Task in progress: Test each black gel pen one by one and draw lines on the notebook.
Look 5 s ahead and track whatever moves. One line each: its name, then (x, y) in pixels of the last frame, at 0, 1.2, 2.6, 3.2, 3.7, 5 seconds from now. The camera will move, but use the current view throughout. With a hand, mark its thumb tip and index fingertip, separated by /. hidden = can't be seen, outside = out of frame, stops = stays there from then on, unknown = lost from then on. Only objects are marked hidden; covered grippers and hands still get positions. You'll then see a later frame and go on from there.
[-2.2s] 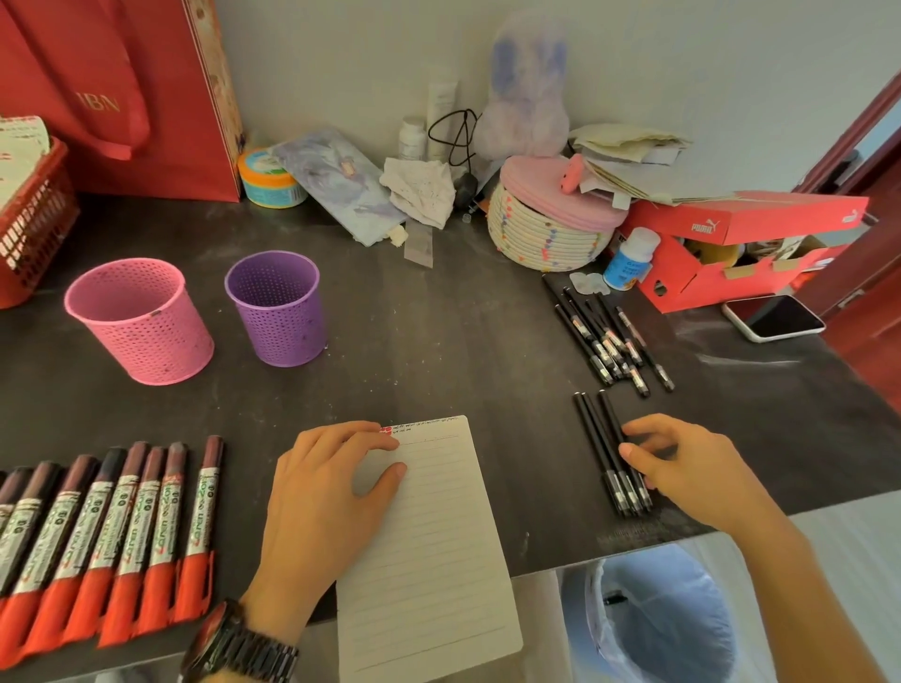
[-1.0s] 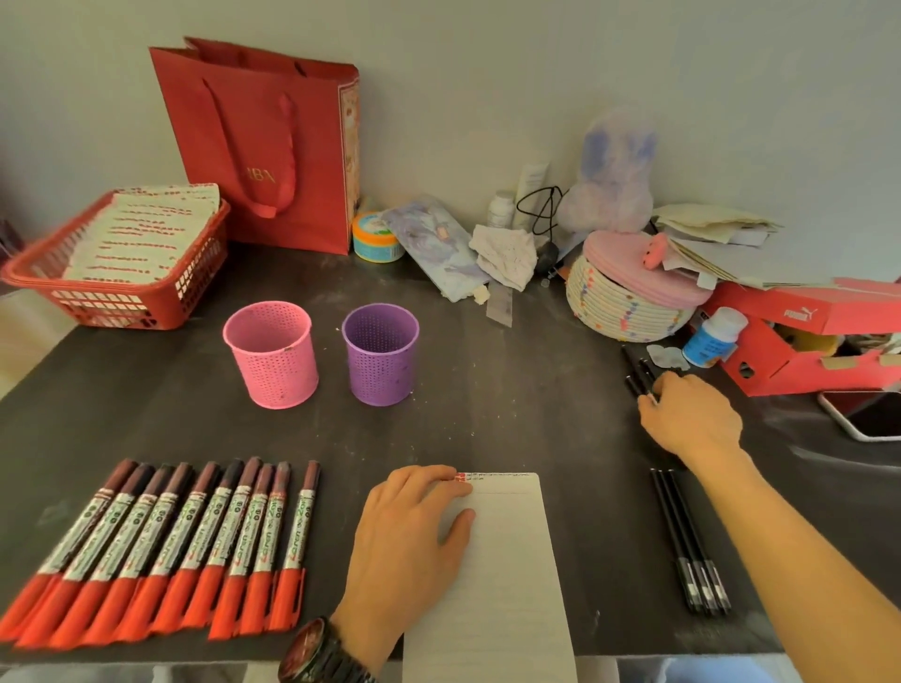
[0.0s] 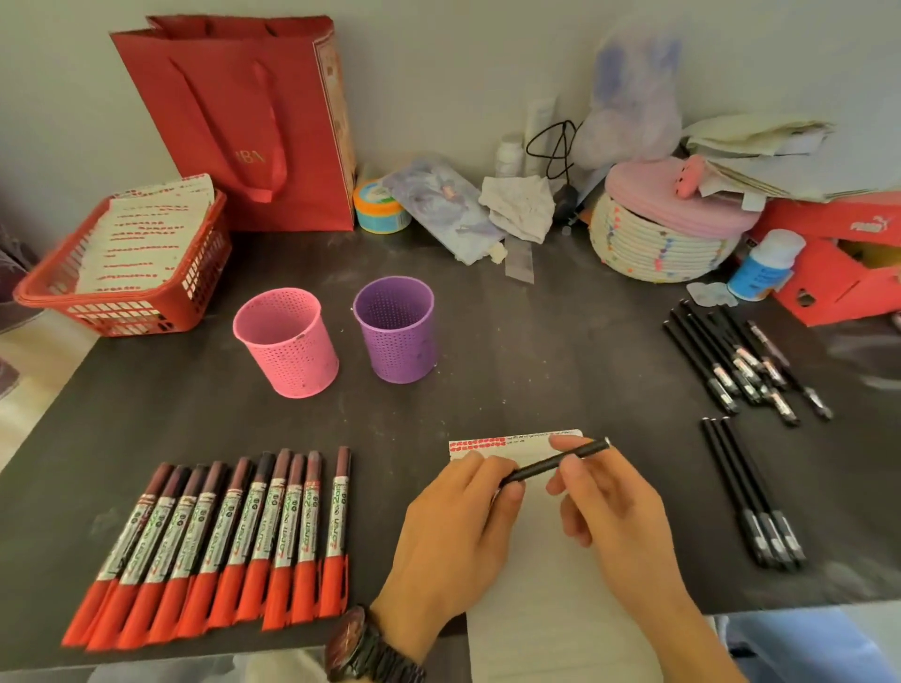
black gel pen: (549, 463) (542, 481) (591, 434) (589, 436) (593, 433) (613, 449)
white lined notebook: (542, 560) (542, 560) (549, 591) (550, 592) (550, 592) (542, 577)
left hand: (522, 479)/(524, 477) (532, 489)/(470, 528) (527, 515)/(501, 496) (543, 514)/(498, 493) (543, 516)/(497, 495) (506, 471)/(511, 443)
right hand: (562, 461)/(549, 450) (544, 464)/(527, 474) (551, 423)/(568, 455) (549, 424)/(562, 451) (552, 424)/(564, 452) (605, 429)/(590, 447)

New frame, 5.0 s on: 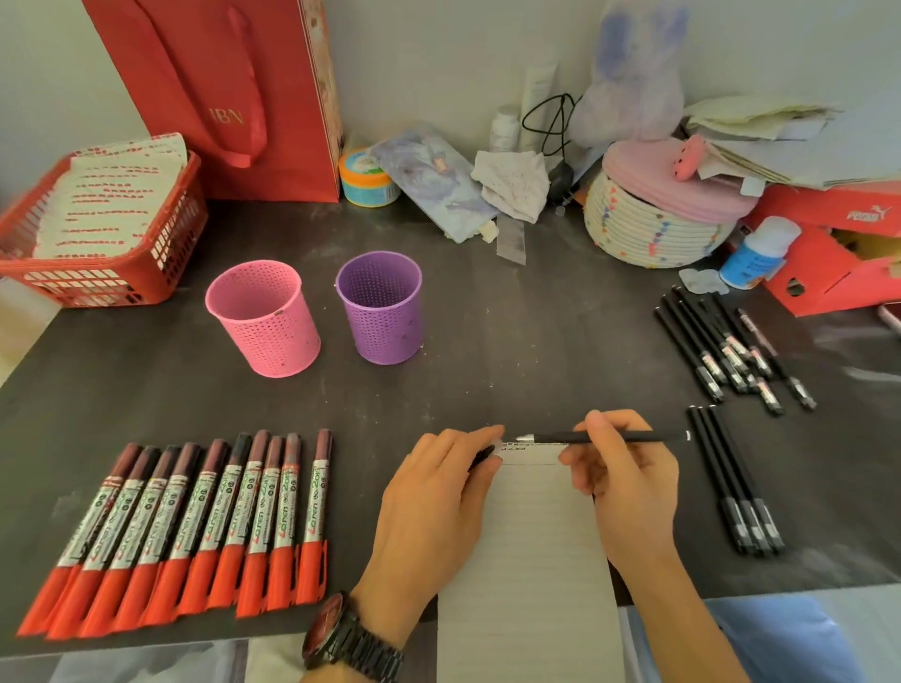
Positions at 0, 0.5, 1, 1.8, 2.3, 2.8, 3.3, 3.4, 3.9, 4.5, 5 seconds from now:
black gel pen: (602, 437) (594, 444) (587, 444) (555, 454) (562, 449) (810, 445) (763, 471) (760, 472) (757, 477) (746, 466) (757, 490)
left hand: (493, 457)/(498, 428) (503, 466)/(499, 443) (502, 467)/(500, 443) (507, 478)/(508, 451) (511, 481)/(507, 441) (487, 464)/(477, 437) (484, 464)/(476, 444) stops
right hand: (595, 416)/(579, 434) (592, 414)/(576, 441) (593, 414)/(577, 440) (540, 436)/(536, 452) (521, 451)/(523, 445) (782, 453)/(789, 456) (752, 472)/(756, 456) (750, 477)/(755, 461) (744, 467)/(749, 452) (695, 498)/(738, 432) (694, 404)/(723, 382)

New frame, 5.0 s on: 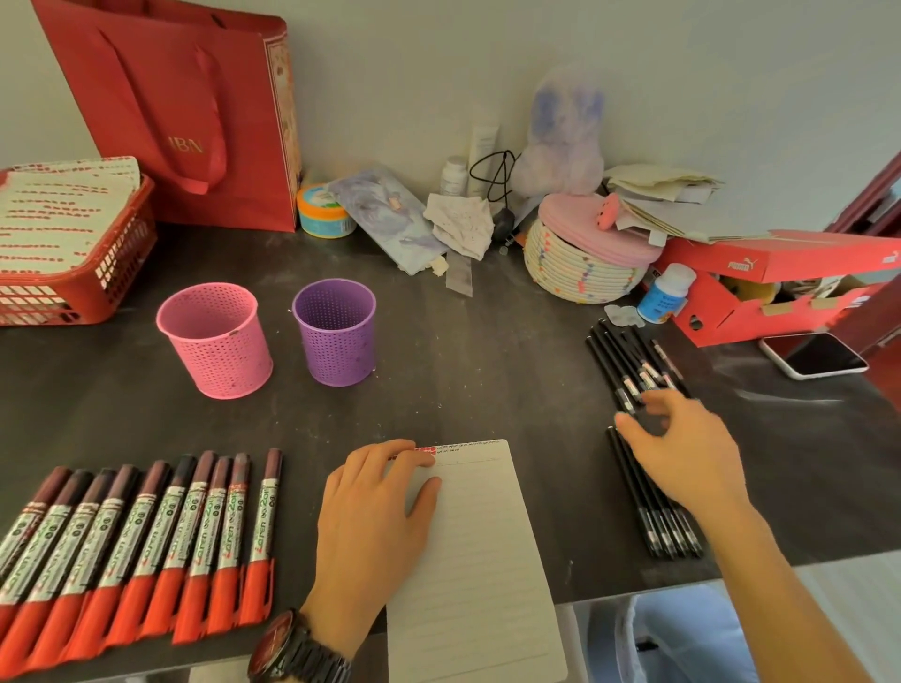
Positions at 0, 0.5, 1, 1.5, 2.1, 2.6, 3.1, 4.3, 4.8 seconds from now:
black gel pen: (610, 373) (596, 348) (494, 466) (489, 477) (542, 416) (522, 417) (518, 419) (520, 419) (562, 436)
left hand: (431, 481)/(426, 462) (440, 479)/(431, 448) (460, 487)/(458, 462) (474, 486)/(409, 530) (452, 498)/(425, 488) (458, 497)/(431, 490) (457, 497)/(428, 494) (451, 487)/(427, 493) (424, 459)/(429, 468)
right hand: (615, 419)/(639, 401) (605, 374)/(611, 357) (473, 466)/(463, 464) (489, 469)/(470, 476) (497, 387)/(490, 412) (478, 406)/(489, 432) (482, 415)/(491, 436) (484, 416)/(494, 435) (528, 395)/(518, 415)

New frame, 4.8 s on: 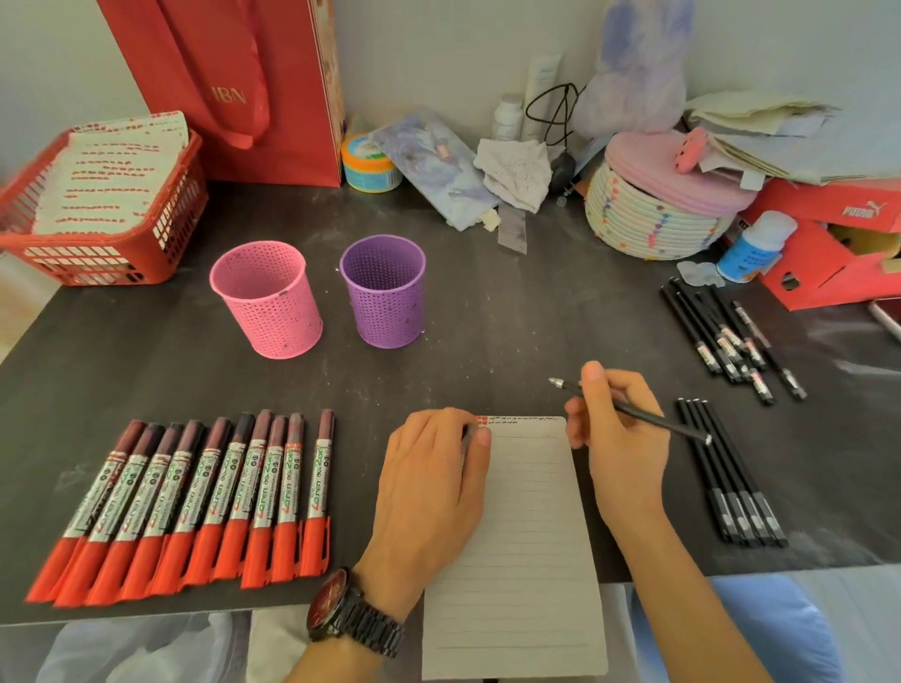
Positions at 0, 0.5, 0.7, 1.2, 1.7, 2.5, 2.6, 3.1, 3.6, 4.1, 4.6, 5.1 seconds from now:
black gel pen: (631, 410) (614, 442) (612, 451) (591, 456) (567, 457) (558, 441) (563, 435) (755, 410) (762, 465) stops
left hand: (477, 428)/(482, 437) (495, 442)/(499, 413) (501, 447)/(504, 430) (507, 454)/(507, 428) (510, 458)/(510, 436) (510, 456)/(513, 429) (505, 456)/(506, 416) (495, 458)/(486, 418) (495, 456)/(487, 419) (497, 456)/(488, 422) (499, 456)/(495, 424) (497, 457)/(486, 416)
right hand: (592, 364)/(580, 385) (592, 422)/(580, 429) (588, 431)/(577, 436) (573, 438)/(564, 442) (541, 445)/(536, 442) (521, 447)/(526, 431) (534, 440)/(533, 429) (727, 424)/(732, 426) (754, 475)/(755, 445) (735, 459)/(750, 445) (725, 394)/(737, 387) (682, 337)/(701, 333)

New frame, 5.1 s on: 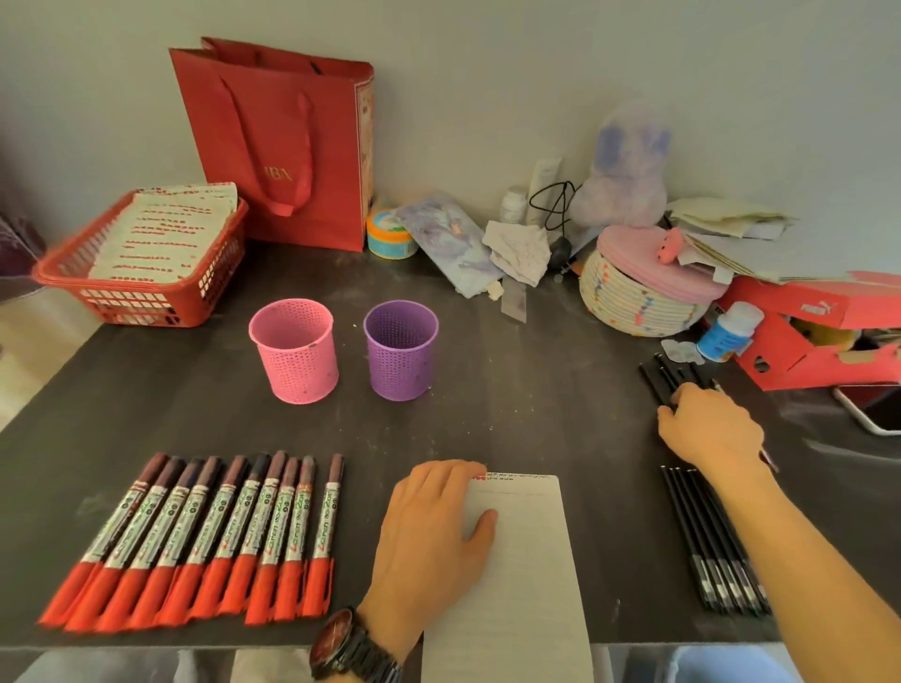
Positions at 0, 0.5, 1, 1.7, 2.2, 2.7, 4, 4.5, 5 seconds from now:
black gel pen: (662, 397) (573, 446) (535, 488) (609, 482) (574, 447) (580, 452) (580, 451) (604, 452) (599, 501)
left hand: (493, 509)/(485, 470) (511, 507)/(498, 469) (506, 497)/(484, 518) (512, 511)/(479, 507) (498, 515)/(473, 501) (497, 513)/(473, 500) (498, 514)/(474, 502) (494, 495)/(474, 503) (498, 493)/(501, 476)
right hand: (665, 407)/(682, 405) (561, 458)/(552, 454) (524, 496)/(517, 501) (599, 471)/(571, 469) (528, 431)/(538, 458) (539, 443)/(543, 469) (540, 444)/(547, 470) (567, 422)/(562, 444) (573, 483)/(568, 492)

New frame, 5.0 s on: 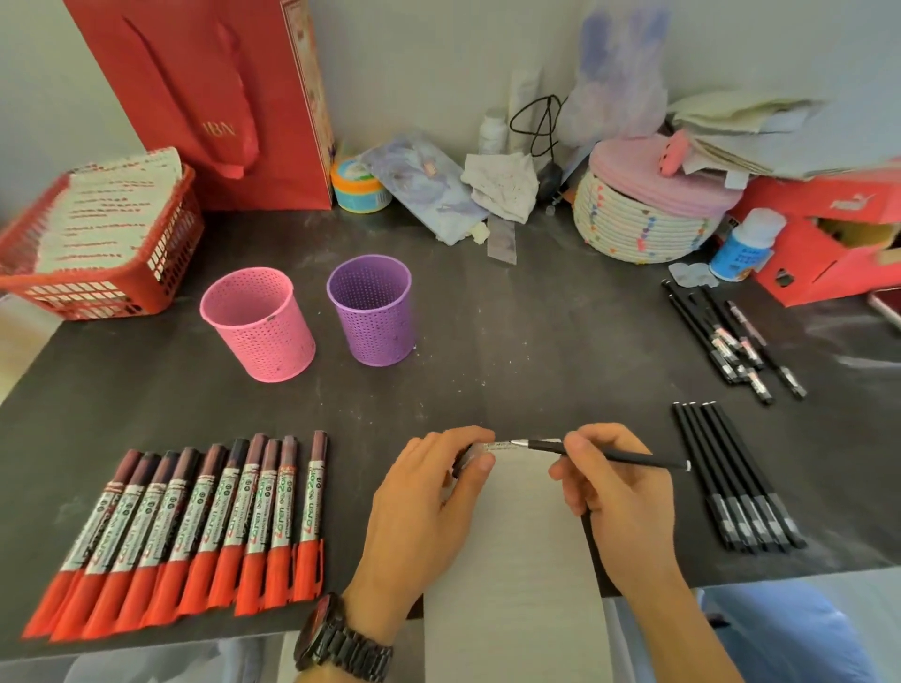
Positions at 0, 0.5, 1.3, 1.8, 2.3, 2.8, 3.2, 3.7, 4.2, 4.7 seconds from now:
black gel pen: (600, 453) (593, 468) (562, 467) (549, 464) (783, 395) (801, 458) (775, 464) (769, 467) stops
left hand: (489, 456)/(493, 436) (479, 467)/(487, 427) (490, 470)/(497, 442) (492, 477)/(501, 450) (488, 474)/(478, 409) (483, 472)/(467, 408) (484, 470)/(470, 407) (483, 471)/(469, 409) (486, 473)/(478, 416) (485, 472)/(477, 415)
right hand: (571, 436)/(567, 446) (569, 465)/(559, 456) (542, 464)/(532, 459) (518, 460)/(513, 453) (763, 385)/(748, 400) (776, 459)/(796, 434) (768, 464)/(778, 450) (769, 468)/(767, 454) (723, 356)/(730, 346) (704, 337)/(732, 330)

